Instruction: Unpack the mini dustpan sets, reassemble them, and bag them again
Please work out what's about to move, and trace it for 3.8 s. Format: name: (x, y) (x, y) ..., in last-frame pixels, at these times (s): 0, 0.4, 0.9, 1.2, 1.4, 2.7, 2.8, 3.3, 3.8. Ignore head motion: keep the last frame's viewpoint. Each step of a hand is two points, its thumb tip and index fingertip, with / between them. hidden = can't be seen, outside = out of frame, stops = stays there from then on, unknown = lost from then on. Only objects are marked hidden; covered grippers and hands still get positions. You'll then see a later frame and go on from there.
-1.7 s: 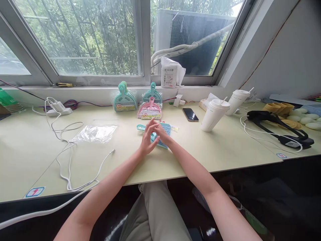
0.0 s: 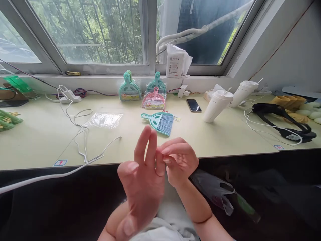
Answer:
right hand: (160, 159)/(158, 155) (167, 229)/(166, 214) (171, 221)/(172, 218) (169, 212)/(167, 205) (175, 214)/(171, 207) (182, 187)/(179, 187) (181, 188)/(180, 189) (175, 182)/(175, 183) (172, 187)/(177, 188)

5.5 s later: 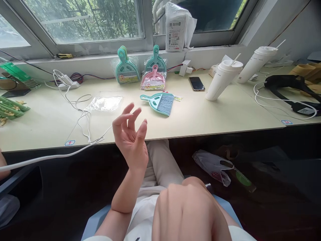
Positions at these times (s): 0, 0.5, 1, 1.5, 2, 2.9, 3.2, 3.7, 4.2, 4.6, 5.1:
teal mini dustpan and brush set: (160, 103) (160, 103) (160, 103) (159, 106) (152, 107) (135, 94) (139, 92) (140, 92) (141, 90) (142, 89) (146, 93)
colorful paper label: (178, 98) (178, 98) (178, 98) (178, 98) (178, 98) (158, 94) (143, 94) (143, 94) (143, 90) (144, 89) (149, 92)
clear plastic bag: (104, 104) (104, 104) (104, 104) (104, 104) (104, 104) (104, 104) (104, 104) (104, 104) (104, 104) (104, 104) (113, 98)
left hand: (147, 124)/(135, 114) (146, 107)/(135, 99) (140, 92)/(138, 87) (140, 98)/(140, 102) (146, 99)/(147, 99) (133, 96)/(130, 93) (137, 94)/(137, 92) (140, 99)/(136, 92) (141, 96)/(136, 89) (138, 92)/(135, 87) (123, 102)/(126, 101)

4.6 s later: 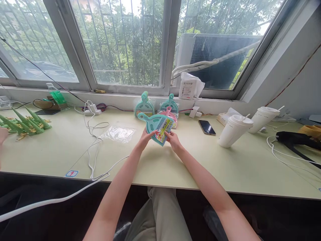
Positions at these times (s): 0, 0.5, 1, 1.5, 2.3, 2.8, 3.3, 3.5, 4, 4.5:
teal mini dustpan and brush set: (159, 127) (162, 130) (159, 135) (157, 135) (159, 134) (161, 129) (163, 125) (163, 126) (164, 124) (160, 126)
clear plastic bag: (118, 134) (130, 129) (128, 132) (139, 122) (142, 124) (145, 116) (146, 117) (150, 116) (151, 119) (157, 118)
left hand: (156, 130)/(153, 124) (138, 135)/(141, 134) (137, 134)/(139, 135) (146, 129)/(149, 128) (147, 129)/(149, 127) (145, 124)/(143, 121) (154, 130)/(155, 126) (155, 130)/(156, 126) (159, 131)/(164, 131) (148, 124)/(153, 122)

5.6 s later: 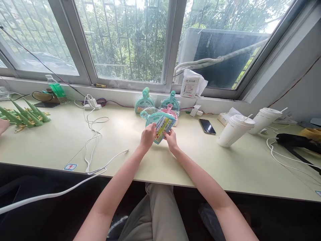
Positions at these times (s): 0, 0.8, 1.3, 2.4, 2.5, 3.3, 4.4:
teal mini dustpan and brush set: (160, 125) (163, 122) (166, 120) (166, 120) (167, 120) (169, 116) (169, 117)
colorful paper label: (163, 129) (167, 125) (170, 124) stops
clear plastic bag: (154, 118) (156, 116) (160, 115) (162, 116) (163, 115) (166, 115) (166, 115)
left hand: (157, 130)/(159, 129) (157, 132)/(163, 127) (151, 122)/(143, 117) (162, 128)/(160, 124) (163, 129)/(161, 123) (164, 130)/(161, 121) (162, 130)/(160, 120)
right hand: (162, 130)/(164, 128) (165, 128)/(167, 127) (169, 126)/(171, 125) (168, 127)/(172, 125) (169, 126)/(173, 124) (180, 122)/(178, 123) (179, 120)/(178, 122)

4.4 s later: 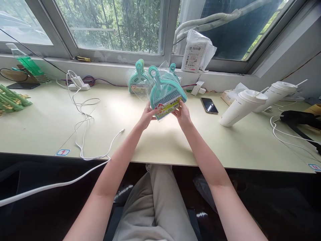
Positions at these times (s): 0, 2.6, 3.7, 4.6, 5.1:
teal mini dustpan and brush set: (167, 95) (145, 105) (150, 101) (164, 96) (142, 110)
colorful paper label: (168, 106) (151, 111) (155, 107) (166, 103) (149, 116)
clear plastic bag: (164, 93) (145, 105) (150, 101) (164, 99) (143, 112)
left hand: (160, 110)/(157, 100) (146, 102)/(158, 103) (141, 99)/(152, 99) (147, 99)/(156, 96) unknown
right hand: (179, 99)/(177, 101) (154, 113)/(153, 111) (159, 110)/(158, 108) (167, 106)/(167, 103) (152, 118)/(149, 116)

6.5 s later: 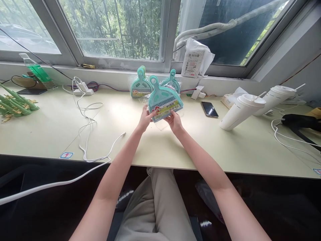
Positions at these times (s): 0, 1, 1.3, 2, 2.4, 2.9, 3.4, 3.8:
teal mini dustpan and brush set: (165, 102) (155, 105) (155, 108) (162, 115) (168, 106) (160, 103) (137, 95) (142, 87)
colorful paper label: (166, 109) (158, 111) (157, 112) (162, 120) (167, 113) (158, 111) (137, 102) (141, 94)
clear plastic bag: (165, 106) (156, 107) (155, 110) (161, 116) (167, 107) (159, 105) (137, 97) (142, 88)
left hand: (158, 112)/(152, 107) (149, 112)/(144, 107) (148, 113)/(145, 109) (156, 118)/(152, 110) (161, 124)/(160, 109) (145, 110)/(143, 103) (127, 102)/(129, 103) (131, 96)/(129, 89)
right hand: (170, 109)/(168, 109) (174, 109)/(172, 111) (170, 113)/(168, 110) (169, 118)/(171, 111) (175, 115)/(179, 110) (167, 114)/(172, 111) (149, 99)/(147, 95) (151, 95)/(151, 90)

